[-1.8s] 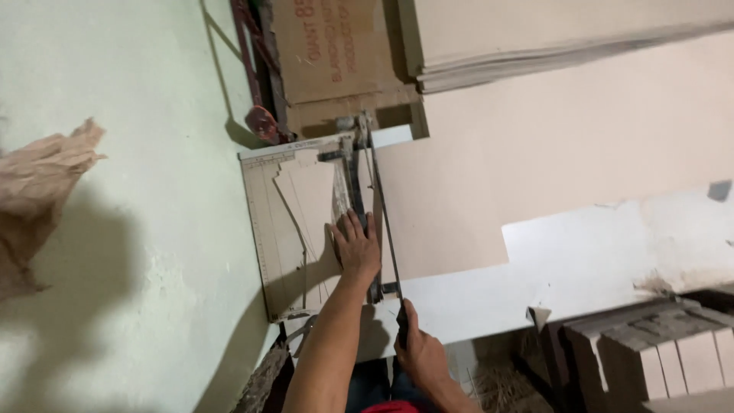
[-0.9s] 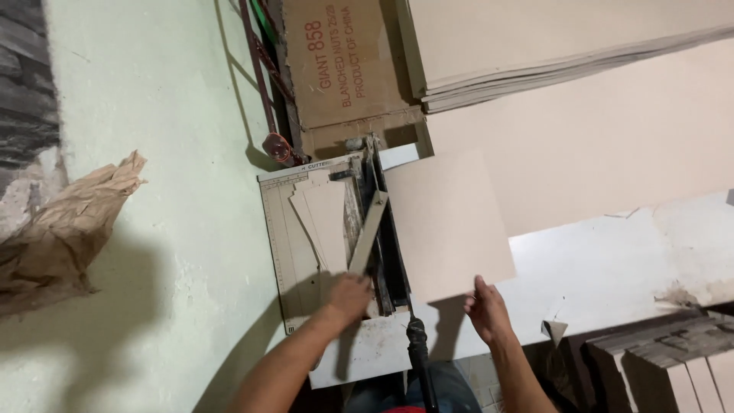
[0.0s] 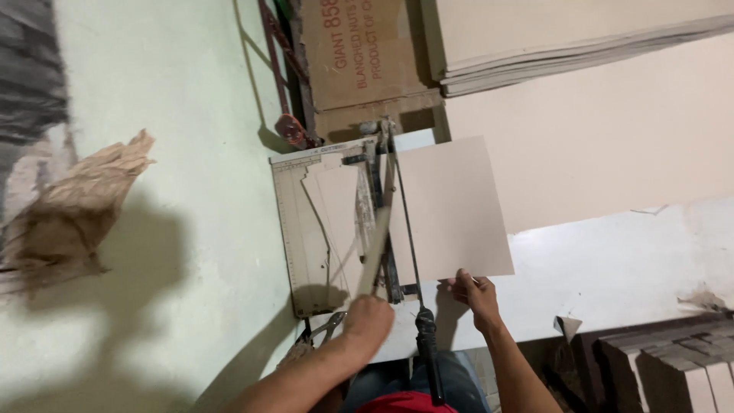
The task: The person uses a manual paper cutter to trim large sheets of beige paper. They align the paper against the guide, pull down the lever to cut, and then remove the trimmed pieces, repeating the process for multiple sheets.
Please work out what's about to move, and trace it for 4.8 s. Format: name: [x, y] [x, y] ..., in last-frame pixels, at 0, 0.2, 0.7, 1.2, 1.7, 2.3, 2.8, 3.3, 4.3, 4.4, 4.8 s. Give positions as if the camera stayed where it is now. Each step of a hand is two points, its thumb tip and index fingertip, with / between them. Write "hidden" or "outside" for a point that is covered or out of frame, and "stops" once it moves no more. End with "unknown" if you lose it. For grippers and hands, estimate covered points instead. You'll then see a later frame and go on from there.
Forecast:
short beige paper sheet: [445, 211] [443, 212] [446, 213] [448, 210] [454, 206] [455, 207] [435, 209] [434, 209] [443, 207] [443, 207] [433, 223]
beige paper strip: [376, 241] [337, 217] [340, 221] hidden hidden hidden hidden hidden hidden hidden hidden
beige paper strip: hidden hidden hidden hidden [395, 214] [358, 227] [348, 217] [348, 217] hidden hidden hidden
beige paper strip: hidden hidden hidden hidden hidden hidden hidden hidden [392, 216] [371, 225] [346, 216]
left hand: [363, 318]/[368, 323] [344, 277]/[341, 286] [403, 260]/[390, 225] [391, 262]/[380, 241] [394, 261]/[390, 213] [377, 293]/[376, 297] [405, 272]/[394, 218] [399, 275]/[390, 222] [404, 264]/[405, 270] [395, 293]/[391, 294] [380, 266]/[386, 235]
right hand: [460, 270]/[450, 280] [460, 270]/[459, 278] [459, 269]/[450, 282] [395, 350]/[429, 299] [426, 335]/[427, 299] [471, 268]/[488, 271] [454, 268]/[449, 277] [408, 344]/[430, 305] [448, 296]/[446, 301] [463, 280]/[471, 278] [460, 284]/[454, 289]

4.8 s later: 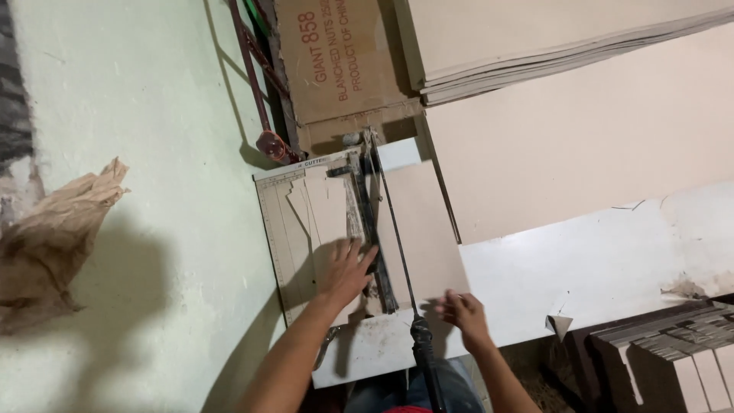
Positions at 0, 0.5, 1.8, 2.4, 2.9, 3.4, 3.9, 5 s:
short beige paper sheet: [422, 232] [416, 223] [422, 220] [410, 229] [408, 223] [415, 218] stops
beige paper strip: hidden hidden [358, 243] [317, 234] [317, 234] hidden hidden hidden
beige paper strip: hidden hidden hidden hidden hidden [385, 226] [384, 224] [375, 237]
left hand: [372, 279]/[377, 247] [392, 278]/[372, 231] [383, 314]/[381, 318] [393, 277]/[385, 239] [392, 282]/[375, 247] [399, 279]/[392, 232] [394, 294]/[391, 300] [367, 305]/[357, 275]
right hand: [453, 291]/[447, 296] [424, 314]/[427, 305] [448, 270]/[465, 256] [441, 271]/[441, 264] [412, 350]/[434, 302] [415, 357]/[432, 313] [411, 245]/[403, 245] [409, 275]/[446, 244]

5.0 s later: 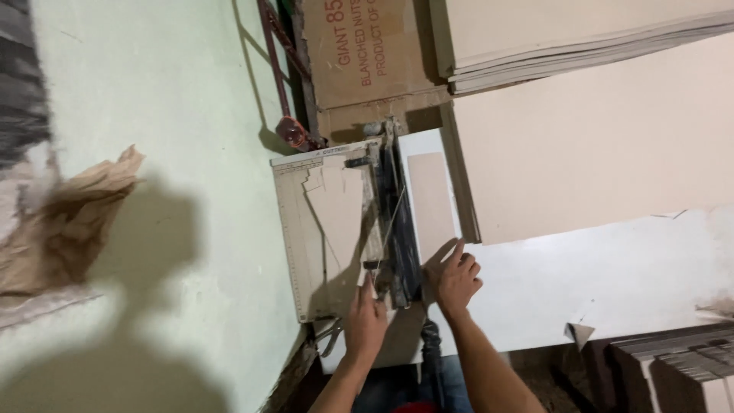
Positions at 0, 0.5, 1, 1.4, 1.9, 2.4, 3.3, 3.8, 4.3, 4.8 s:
short beige paper sheet: [434, 211] [435, 219] [423, 243] [408, 229] [410, 226] [412, 224] [427, 227] [427, 216] [431, 222] [403, 223]
beige paper strip: [390, 232] [354, 244] [341, 229] hidden hidden hidden hidden hidden hidden hidden
beige paper strip: hidden hidden hidden hidden hidden hidden [400, 231] [401, 221] [387, 235] [343, 228]
left hand: [378, 300]/[369, 269] [339, 296]/[325, 274] [370, 267]/[323, 243] [348, 256]/[319, 229] [406, 269]/[394, 226] [401, 271]/[390, 228] [413, 269]/[410, 254] [404, 266]/[408, 271] [392, 297]/[385, 309] [357, 286]/[367, 275]
right hand: [422, 271]/[463, 241] [428, 271]/[466, 243] [436, 276]/[434, 275] [424, 257]/[431, 250] [430, 258]/[434, 245] [434, 271]/[436, 252] [432, 329]/[435, 307] [430, 265]/[446, 255] [434, 252]/[444, 243] [418, 255]/[416, 241]

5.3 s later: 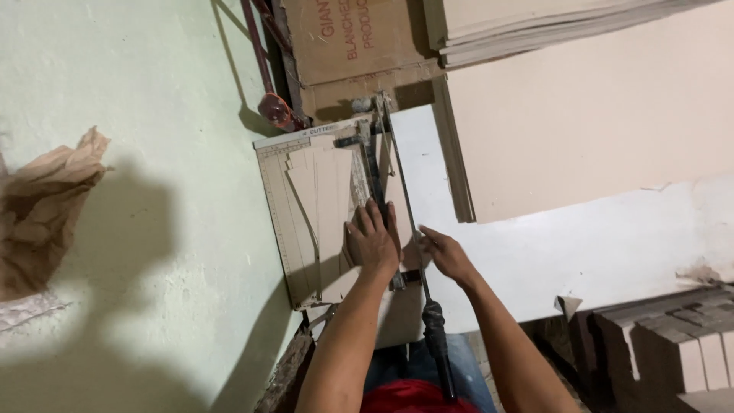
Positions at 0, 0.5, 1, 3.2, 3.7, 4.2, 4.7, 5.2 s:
long beige paper sheet: [596, 115] [596, 115] [596, 115] [596, 115] [596, 115] [596, 115] [596, 115] [689, 94]
pile of beige paper strips: [322, 210] [322, 210] [322, 210] [326, 206] [315, 209] [308, 207] [307, 219] [307, 219]
left hand: [402, 255]/[389, 208] [402, 257]/[389, 206] [407, 254]/[411, 251] [341, 211]/[302, 209] [335, 213]/[285, 204] [337, 254]/[300, 244] [464, 223]/[440, 190] [499, 219]/[469, 207]
right hand: [425, 244]/[420, 230] [424, 327]/[434, 292] [434, 341]/[438, 294] unknown

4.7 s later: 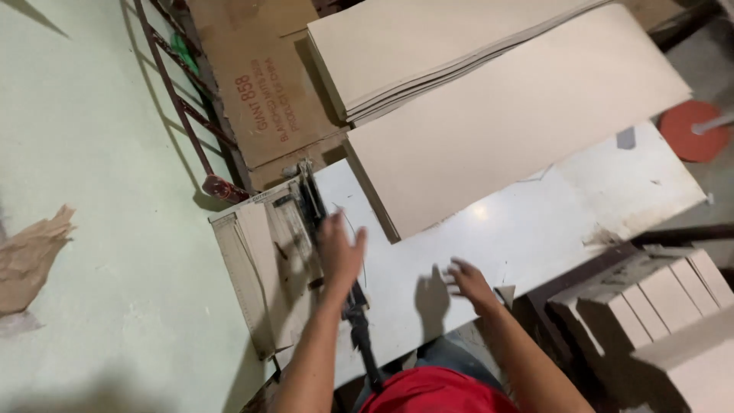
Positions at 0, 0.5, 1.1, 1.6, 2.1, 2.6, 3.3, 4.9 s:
long beige paper sheet: [516, 118] [518, 113] [512, 163] [499, 194] [460, 181] [436, 182] [421, 176] [441, 180]
left hand: [364, 230]/[342, 211] [416, 230]/[395, 229] [345, 271]/[346, 266] [317, 333]/[317, 329] [331, 283]/[319, 257] [336, 281]/[318, 246] [346, 264]/[346, 252] [336, 286]/[324, 242]
right hand: [447, 269]/[452, 260] [452, 201]/[452, 211] [464, 250]/[472, 259] [425, 285]/[431, 294] [390, 265]/[390, 278] [367, 291]/[371, 294] [345, 340]/[372, 295] [366, 356]/[368, 310]

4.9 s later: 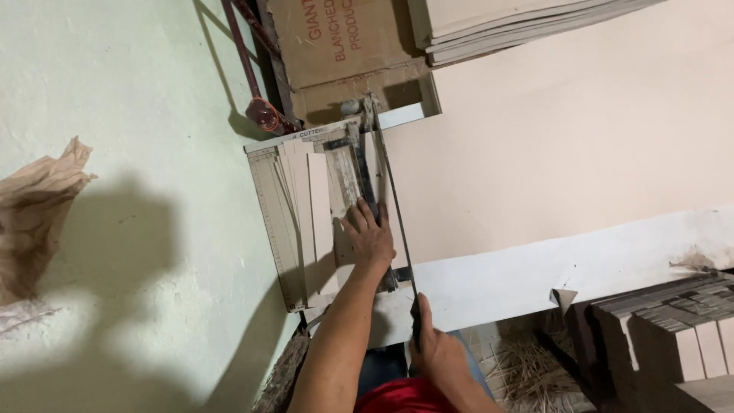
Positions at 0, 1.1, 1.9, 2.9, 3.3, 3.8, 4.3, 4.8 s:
long beige paper sheet: [568, 166] [584, 164] [584, 164] [568, 170] [573, 171] [567, 168] [568, 171] [575, 164]
beige paper strip: hidden [358, 211] [312, 199] [308, 205] hidden hidden hidden hidden
left hand: [385, 252]/[380, 199] [378, 291]/[378, 282] [317, 226]/[286, 206] [316, 233]/[300, 223] [294, 217]/[286, 219] [338, 232]/[296, 208] [390, 248]/[377, 207] [382, 246]/[377, 199]
right hand: [412, 338]/[422, 292] [405, 354]/[420, 298] [506, 235]/[521, 242] [483, 249]/[481, 256] [483, 248]/[479, 255] [482, 247]/[483, 257] [476, 251]/[476, 264] [419, 330]/[419, 289]

